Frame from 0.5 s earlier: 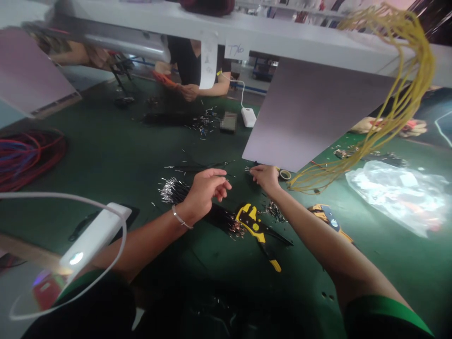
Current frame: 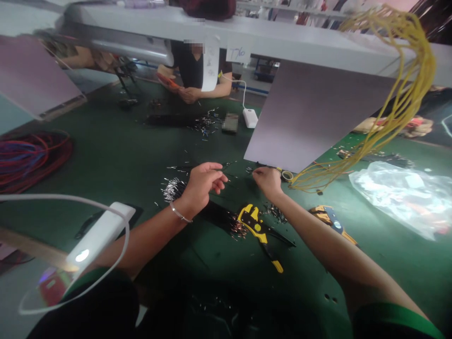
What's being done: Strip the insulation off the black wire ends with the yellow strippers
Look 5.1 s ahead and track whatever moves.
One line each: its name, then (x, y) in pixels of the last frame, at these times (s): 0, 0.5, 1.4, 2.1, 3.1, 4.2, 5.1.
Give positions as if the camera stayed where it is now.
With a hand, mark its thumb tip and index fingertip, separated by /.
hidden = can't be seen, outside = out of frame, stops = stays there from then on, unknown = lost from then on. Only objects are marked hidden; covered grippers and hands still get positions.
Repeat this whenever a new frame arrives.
yellow and black wire strippers: (261, 233) (259, 236) (306, 250) (304, 242) (304, 238) (286, 235) (300, 235)
thin black wire: hidden hidden (218, 179) (250, 208) (252, 208) (264, 233) (260, 233)
left hand: (222, 174)/(223, 167) (204, 159)/(205, 157) (212, 183)/(210, 182) (245, 202)/(246, 207) (245, 207)/(248, 211) (257, 234)/(257, 240) (257, 234)/(265, 236)
right hand: (256, 174)/(253, 174) (264, 255)/(267, 229) (309, 268)/(289, 234) (282, 255)/(276, 236) (279, 249)/(274, 234) (276, 255)/(272, 251) (271, 252)/(269, 236)

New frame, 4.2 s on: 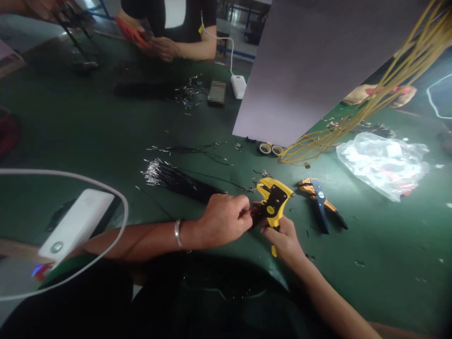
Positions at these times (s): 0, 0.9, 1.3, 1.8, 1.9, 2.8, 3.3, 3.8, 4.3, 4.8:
yellow and black wire strippers: (272, 211) (263, 213) (258, 213) (259, 212) (259, 212) (260, 211) (260, 211) (260, 212) (259, 210) (259, 208)
left hand: (244, 211)/(244, 216) (243, 211)/(252, 212) (242, 211)/(247, 220) (243, 213)/(244, 224) (244, 213)/(248, 221) (245, 215)/(246, 226) (245, 215)/(245, 227) (245, 216)/(255, 223) (246, 215)/(251, 223) (246, 211)/(252, 211)
right hand: (263, 228)/(258, 225) (258, 226)/(256, 211) (259, 224)/(263, 204) (259, 221)/(263, 206) (259, 220)/(262, 206) (260, 217)/(263, 209) (259, 218)/(261, 211) (259, 219)/(261, 213) (260, 217)/(260, 208) (259, 215)/(261, 211)

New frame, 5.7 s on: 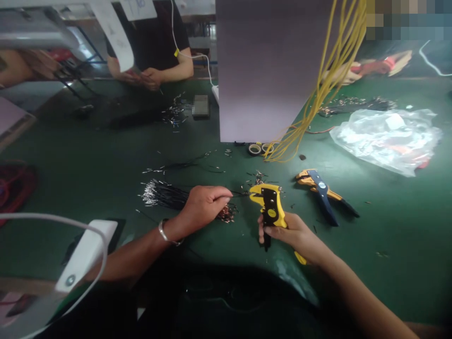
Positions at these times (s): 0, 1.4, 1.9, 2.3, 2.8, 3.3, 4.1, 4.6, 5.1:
yellow and black wire strippers: (272, 215) (268, 231) (271, 232) (275, 233) (274, 230) (274, 230) (270, 227) (266, 222) (281, 221)
thin black wire: (232, 196) (236, 208) (237, 210) (239, 211) (237, 213) (236, 209) (232, 206) (238, 214) (232, 205)
left hand: (226, 197)/(232, 199) (232, 208)/(237, 212) (232, 210)/(238, 213) (235, 210)/(238, 216) (234, 212)/(236, 221) (233, 209)/(234, 215) (232, 207)/(233, 212) (235, 214)/(237, 222) (231, 205)/(230, 207)
right hand: (264, 228)/(261, 224) (258, 249)/(253, 244) (257, 248)/(258, 247) (263, 251)/(262, 250) (261, 243)/(263, 246) (262, 244)/(263, 245) (261, 241)/(263, 241) (254, 234)/(257, 233) (271, 235)/(265, 228)

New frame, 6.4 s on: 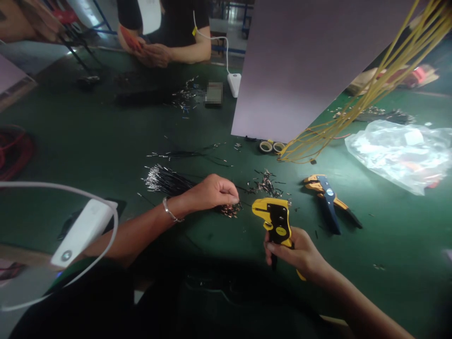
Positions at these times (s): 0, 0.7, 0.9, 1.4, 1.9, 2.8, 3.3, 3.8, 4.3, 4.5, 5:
yellow and black wire strippers: (280, 232) (273, 229) (268, 231) (266, 235) (265, 232) (262, 229) (262, 225) (264, 235) (263, 231) (260, 221) (260, 221)
thin black wire: (238, 201) (236, 186) (236, 182) (235, 181) (235, 187) stops
left hand: (238, 202)/(237, 205) (237, 188)/(238, 190) (239, 183)/(237, 190) (236, 178)/(233, 190) (238, 184)/(229, 196) (236, 186)/(223, 193) (237, 190)/(225, 198) (235, 186)/(222, 192) (235, 183)/(220, 190) (237, 187)/(224, 195) (236, 187)/(225, 195)
right hand: (265, 245)/(266, 244) (261, 243)/(261, 242) (259, 243)/(258, 243) (260, 245)/(257, 246) (259, 243)/(258, 243) (256, 240)/(253, 242) (255, 235)/(253, 236) (255, 249)/(252, 247) (253, 243)/(251, 242) (253, 235)/(252, 233) (254, 237)/(253, 235)

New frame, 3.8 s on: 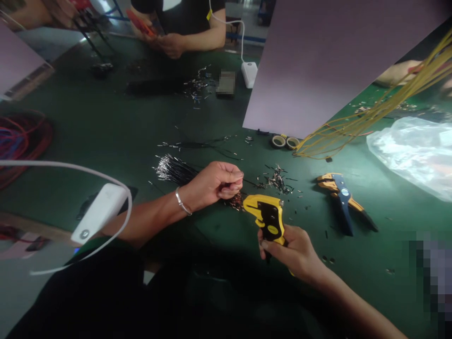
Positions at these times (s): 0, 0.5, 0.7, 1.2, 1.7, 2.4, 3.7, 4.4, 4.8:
yellow and black wire strippers: (273, 230) (272, 226) (270, 215) (270, 215) (270, 219) (275, 220) (269, 224) (267, 217) (268, 218)
right hand: (263, 242)/(260, 241) (261, 237)/(258, 235) (262, 228)/(260, 226) (262, 231)/(261, 229) (261, 237)/(259, 233) (261, 236)/(258, 230) (253, 236)/(255, 236) (258, 230)/(258, 228) (259, 228)/(258, 228)

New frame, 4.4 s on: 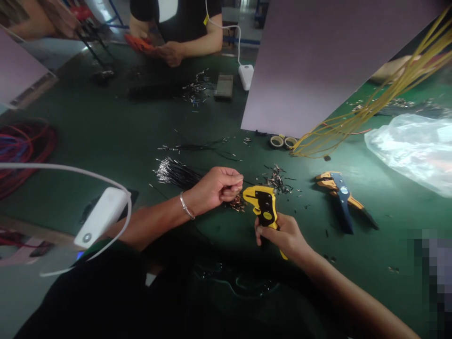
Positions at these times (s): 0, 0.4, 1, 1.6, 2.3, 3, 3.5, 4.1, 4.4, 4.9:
yellow and black wire strippers: (267, 217) (268, 217) (268, 220) (266, 219) (269, 216) (266, 222) (269, 219) (269, 221) (264, 223) (287, 219)
left hand: (246, 179)/(234, 185) (246, 180)/(235, 186) (245, 182)/(234, 186) (245, 179)/(233, 183) (245, 181)/(233, 185) (245, 181)/(232, 184) (243, 179)/(231, 181) (243, 179)/(229, 182) (244, 180)/(230, 182) (238, 171)/(226, 176)
right hand: (257, 229)/(258, 228) (259, 228)/(258, 227) (259, 234)/(257, 233) (259, 234)/(258, 231) (259, 229)/(258, 226) (258, 232)/(257, 230) (260, 234)/(258, 231) (259, 231)/(258, 230) (258, 232)/(258, 233) (272, 229)/(270, 227)

